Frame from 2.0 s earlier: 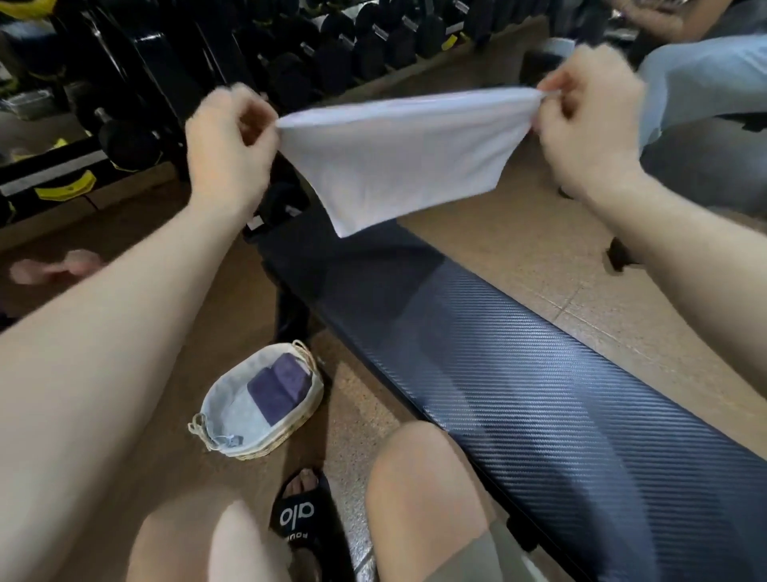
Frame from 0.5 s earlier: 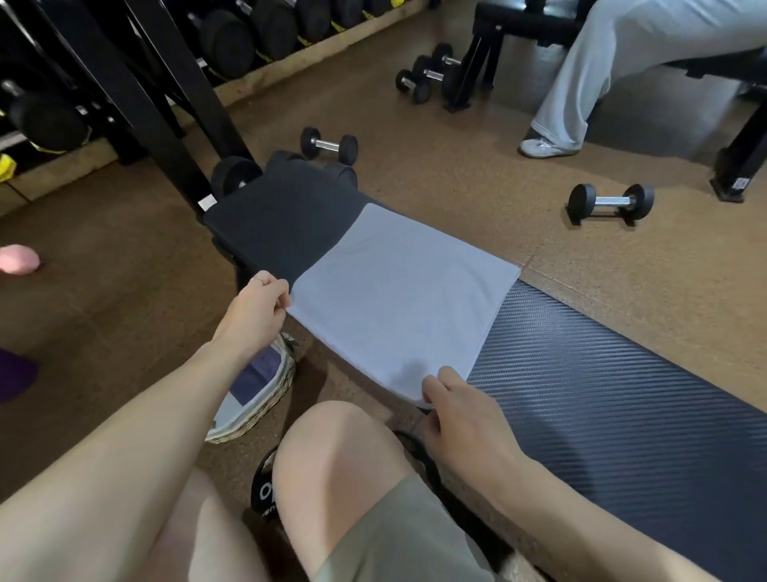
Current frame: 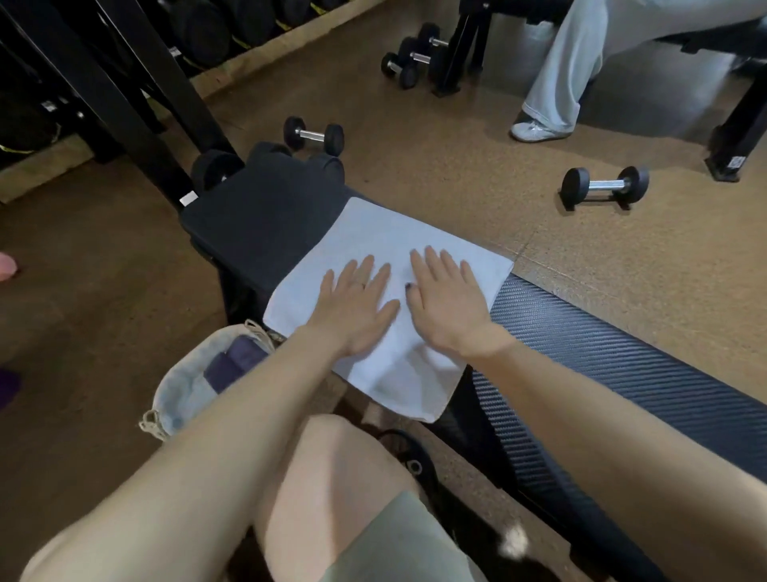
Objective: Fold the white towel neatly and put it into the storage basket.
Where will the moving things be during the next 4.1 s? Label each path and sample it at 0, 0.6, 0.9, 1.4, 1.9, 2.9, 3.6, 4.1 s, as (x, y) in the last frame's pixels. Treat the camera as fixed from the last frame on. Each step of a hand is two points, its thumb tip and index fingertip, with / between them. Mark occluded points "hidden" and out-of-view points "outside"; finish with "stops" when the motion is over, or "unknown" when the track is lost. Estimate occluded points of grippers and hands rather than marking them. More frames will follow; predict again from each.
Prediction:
small white towel: (393, 306) (394, 305) (388, 308) (396, 308) (393, 300) (380, 285) (345, 274) (343, 277)
left hand: (393, 299)/(385, 262) (394, 276)/(392, 243) (358, 229)/(350, 212) (393, 242)/(387, 213) (434, 293)/(410, 262) (403, 370)/(386, 375) (266, 312)/(254, 318) (268, 315)/(259, 323)
right hand: (415, 284)/(420, 252) (414, 285)/(423, 260) (416, 287)/(424, 258) (414, 286)/(424, 261) (454, 259)/(459, 239) (505, 229)/(500, 228) (365, 192)/(361, 194) (364, 186)/(366, 191)

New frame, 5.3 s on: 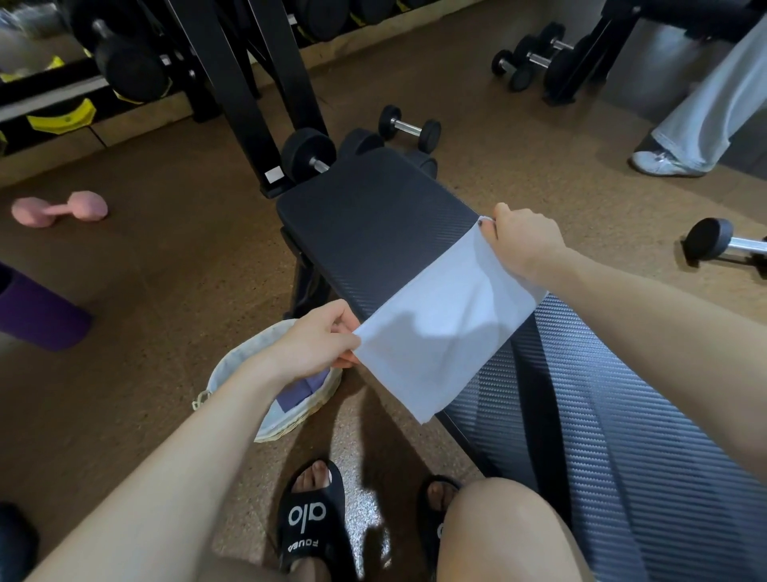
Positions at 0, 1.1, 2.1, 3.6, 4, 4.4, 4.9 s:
small white towel: (448, 316) (463, 326) (451, 323) (477, 315) (479, 315) (477, 307) (474, 295)
left hand: (361, 340)/(359, 335) (430, 372)/(412, 363) (444, 286)/(436, 257) (445, 455)/(442, 414) (422, 420)/(440, 416) (448, 377)/(440, 385) (454, 341)/(442, 335)
right hand: (489, 214)/(506, 227) (447, 237)/(450, 206) (460, 275)/(473, 239) (540, 421)/(516, 377) (531, 425)/(515, 359) (549, 380)/(525, 363) (539, 318)/(536, 326)

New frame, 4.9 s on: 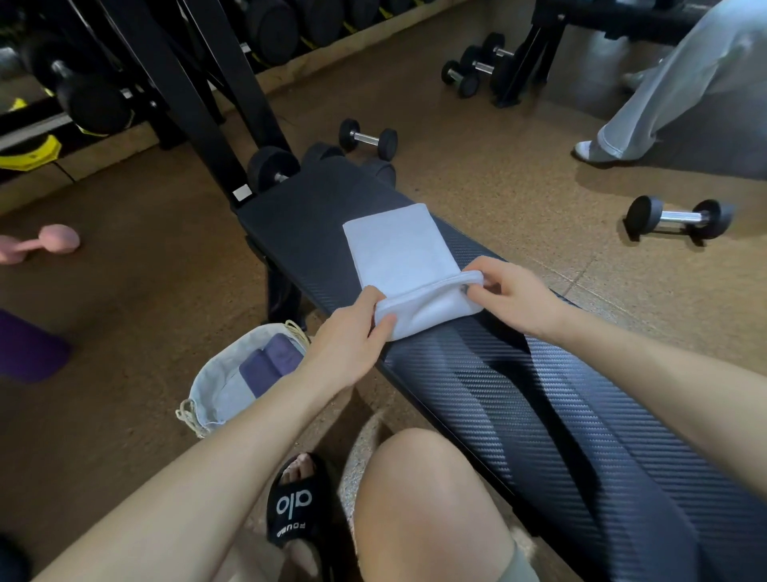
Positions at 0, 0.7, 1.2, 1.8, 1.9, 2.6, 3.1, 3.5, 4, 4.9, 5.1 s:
small white towel: (410, 271) (404, 268) (406, 265) (404, 263) (403, 264) (401, 271) (398, 272) (397, 267) (399, 275) (356, 312) (311, 323)
left hand: (395, 311)/(386, 308) (373, 286)/(370, 302) (372, 296)/(375, 276) (407, 332)/(392, 302) (406, 330)/(393, 300) (372, 274)/(364, 288) (368, 277)/(352, 282) (379, 296)/(376, 290) (367, 285)/(352, 291) (332, 296)/(321, 300) (290, 300)/(281, 300)
right hand: (469, 286)/(467, 293) (461, 274)/(470, 286) (455, 280)/(450, 279) (462, 303)/(449, 286) (459, 292)/(449, 284) (448, 257)/(452, 263) (443, 259)/(450, 250) (442, 278)/(441, 269) (434, 271)/(429, 264) (395, 308)/(391, 324) (353, 327)/(362, 338)

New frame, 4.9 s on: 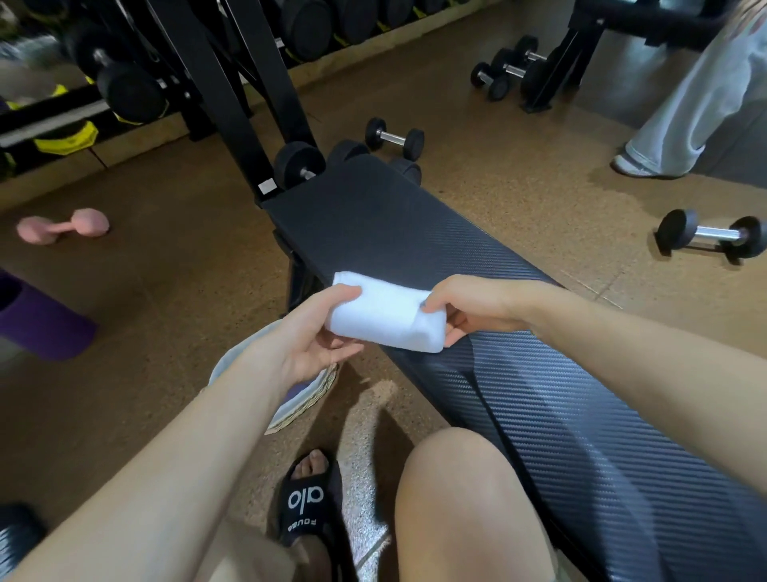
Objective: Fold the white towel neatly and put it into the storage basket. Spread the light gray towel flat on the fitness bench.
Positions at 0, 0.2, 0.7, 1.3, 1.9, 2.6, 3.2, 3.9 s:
small white towel: (386, 312) (342, 321) (210, 362) (233, 376) (247, 385) (243, 381) (248, 392) (248, 392)
left hand: (363, 295)/(350, 298) (322, 296)/(311, 295) (203, 333)/(195, 327) (225, 361)/(212, 347) (264, 399)/(241, 365) (259, 405)/(249, 368) (317, 312)/(304, 295) outside
right hand: (425, 311)/(419, 326) (383, 327)/(390, 339) (205, 373)/(217, 359) (237, 384)/(243, 379) (247, 397)/(253, 406) (254, 400)/(259, 399) (325, 273)/(308, 274) outside

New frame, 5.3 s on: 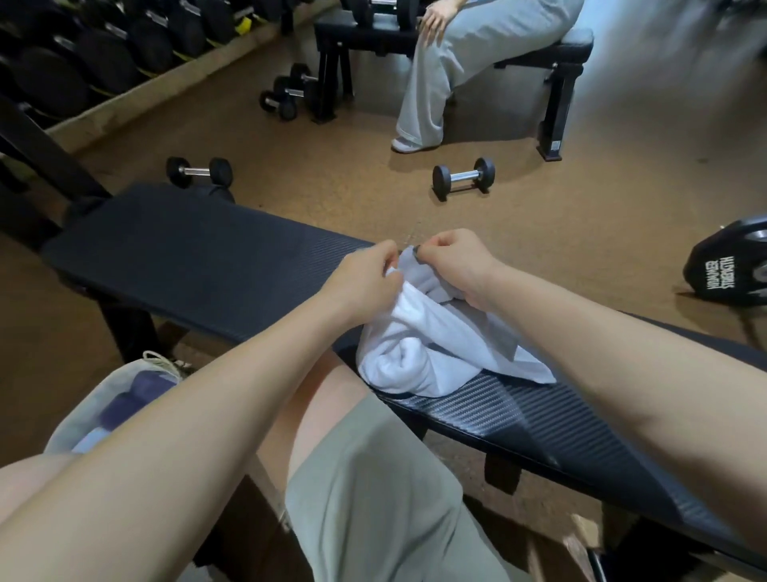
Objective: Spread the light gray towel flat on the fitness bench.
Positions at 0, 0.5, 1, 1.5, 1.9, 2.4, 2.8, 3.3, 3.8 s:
long pale gray-white towel: (431, 336) (395, 301) (372, 338) (338, 304) (338, 295) (310, 292) (289, 295) (293, 283) (294, 275)
crumpled darker gray towel: (429, 278) (467, 268) (468, 340) (488, 324) (528, 343) (561, 392) stops
left hand: (391, 268)/(386, 274) (275, 206)/(277, 210) (357, 343)/(343, 290) (300, 284)/(305, 272) (271, 270)/(287, 259) (269, 263)/(265, 263) (250, 252)/(240, 265) (220, 294)/(209, 298) (240, 285)/(237, 280)
right hand: (418, 253)/(419, 260) (464, 251)/(467, 254) (397, 338)/(383, 298) (451, 326)/(442, 291) (429, 327)/(429, 312) (351, 300)/(338, 270) (271, 269)/(272, 257) (304, 224)/(295, 217) (281, 214)/(268, 214)

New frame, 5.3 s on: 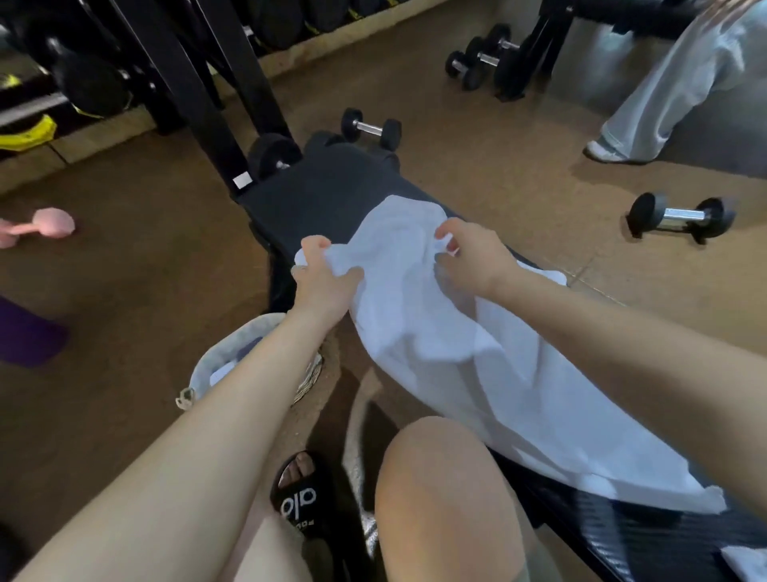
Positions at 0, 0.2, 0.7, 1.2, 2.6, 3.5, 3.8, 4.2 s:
long pale gray-white towel: (491, 372) (474, 358) (461, 330) (451, 328) (459, 300) (485, 337) stops
left hand: (352, 266)/(330, 246) (328, 271)/(305, 246) (310, 242)/(283, 230) (293, 249)/(280, 243) (596, 475)/(581, 415) (585, 507)/(590, 539) (632, 556)/(600, 522) (590, 520)/(602, 521)
right hand: (440, 252)/(438, 236) (421, 214)/(419, 198) (421, 173)/(422, 173) (414, 173)/(405, 176) (621, 346)/(604, 321) (702, 343)/(694, 343) (704, 358)/(690, 341) (720, 366)/(715, 345)

